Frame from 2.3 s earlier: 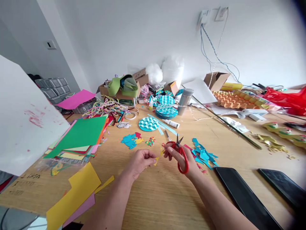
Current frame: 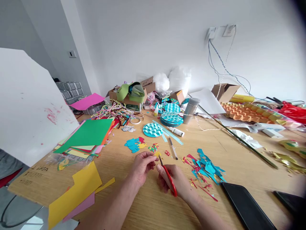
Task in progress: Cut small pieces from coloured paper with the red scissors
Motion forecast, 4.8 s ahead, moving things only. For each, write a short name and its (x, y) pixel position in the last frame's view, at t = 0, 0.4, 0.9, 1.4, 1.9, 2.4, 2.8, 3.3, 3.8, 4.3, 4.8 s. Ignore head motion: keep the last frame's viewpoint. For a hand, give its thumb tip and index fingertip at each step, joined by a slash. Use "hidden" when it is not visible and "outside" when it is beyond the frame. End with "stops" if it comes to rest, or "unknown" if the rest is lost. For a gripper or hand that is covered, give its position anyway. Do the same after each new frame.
small yellow paper piece: (157, 155) (158, 156) (156, 161) (155, 165) (156, 167) (157, 166) (157, 165) (157, 165) (158, 165) (156, 167) (156, 167)
left hand: (158, 157)/(154, 156) (161, 160)/(157, 157) (159, 158)/(157, 160) stops

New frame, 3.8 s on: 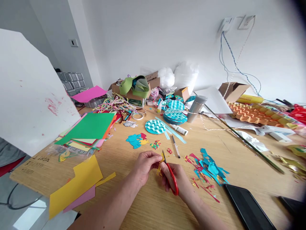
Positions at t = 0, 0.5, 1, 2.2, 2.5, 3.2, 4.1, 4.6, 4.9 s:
small yellow paper piece: (161, 163) (159, 164) (158, 164) (159, 161) (159, 160) (158, 156) (155, 154) stops

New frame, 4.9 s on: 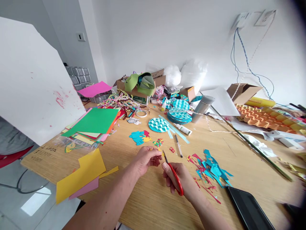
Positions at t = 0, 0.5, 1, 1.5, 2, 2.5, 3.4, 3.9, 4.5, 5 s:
small yellow paper piece: (159, 151) (159, 151) (160, 152) (161, 152) (161, 151) (162, 152) (164, 153) stops

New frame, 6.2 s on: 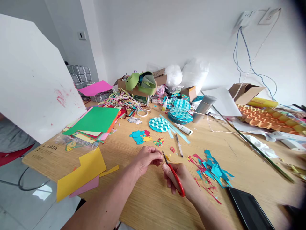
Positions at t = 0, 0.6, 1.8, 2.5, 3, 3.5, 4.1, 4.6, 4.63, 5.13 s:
right hand: (160, 164)/(166, 180) (159, 166)/(168, 179) (161, 161)/(163, 174) (158, 163)/(165, 175) stops

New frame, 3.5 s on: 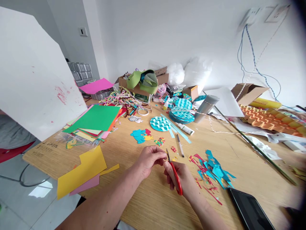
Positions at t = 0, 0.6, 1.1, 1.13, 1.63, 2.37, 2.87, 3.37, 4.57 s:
red-handled scissors: (173, 168) (173, 167) (173, 168) (173, 168) (173, 168) (180, 166) (193, 155) (181, 155) (182, 159)
left hand: (168, 155)/(164, 156) (168, 154)/(165, 155) (167, 153)/(164, 154) (167, 153)/(164, 154) (167, 153)/(164, 154) (163, 152)/(161, 154) (153, 156)/(153, 158) (154, 151)/(156, 152) (169, 154)/(164, 155)
right hand: (161, 160)/(165, 175) (161, 161)/(166, 175) (161, 163)/(166, 176) (161, 162)/(166, 177) (161, 162)/(167, 177) (166, 158)/(172, 172) (180, 150)/(183, 161) (177, 155)/(178, 156) (167, 159)/(170, 159)

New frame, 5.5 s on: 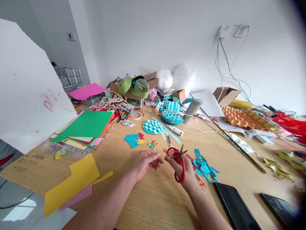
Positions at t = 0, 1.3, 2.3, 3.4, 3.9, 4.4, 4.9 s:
red-handled scissors: (179, 159) (173, 162) (174, 163) (165, 168) stops
small yellow paper piece: (165, 158) (157, 149) (158, 155) stops
left hand: (160, 154)/(161, 160) (159, 150)/(157, 149) (162, 162)/(161, 162) (161, 154)/(158, 155) (162, 156)/(159, 158) stops
right hand: (165, 156)/(168, 157) (164, 155)/(162, 167) (163, 162)/(165, 166) (155, 162)/(159, 176) stops

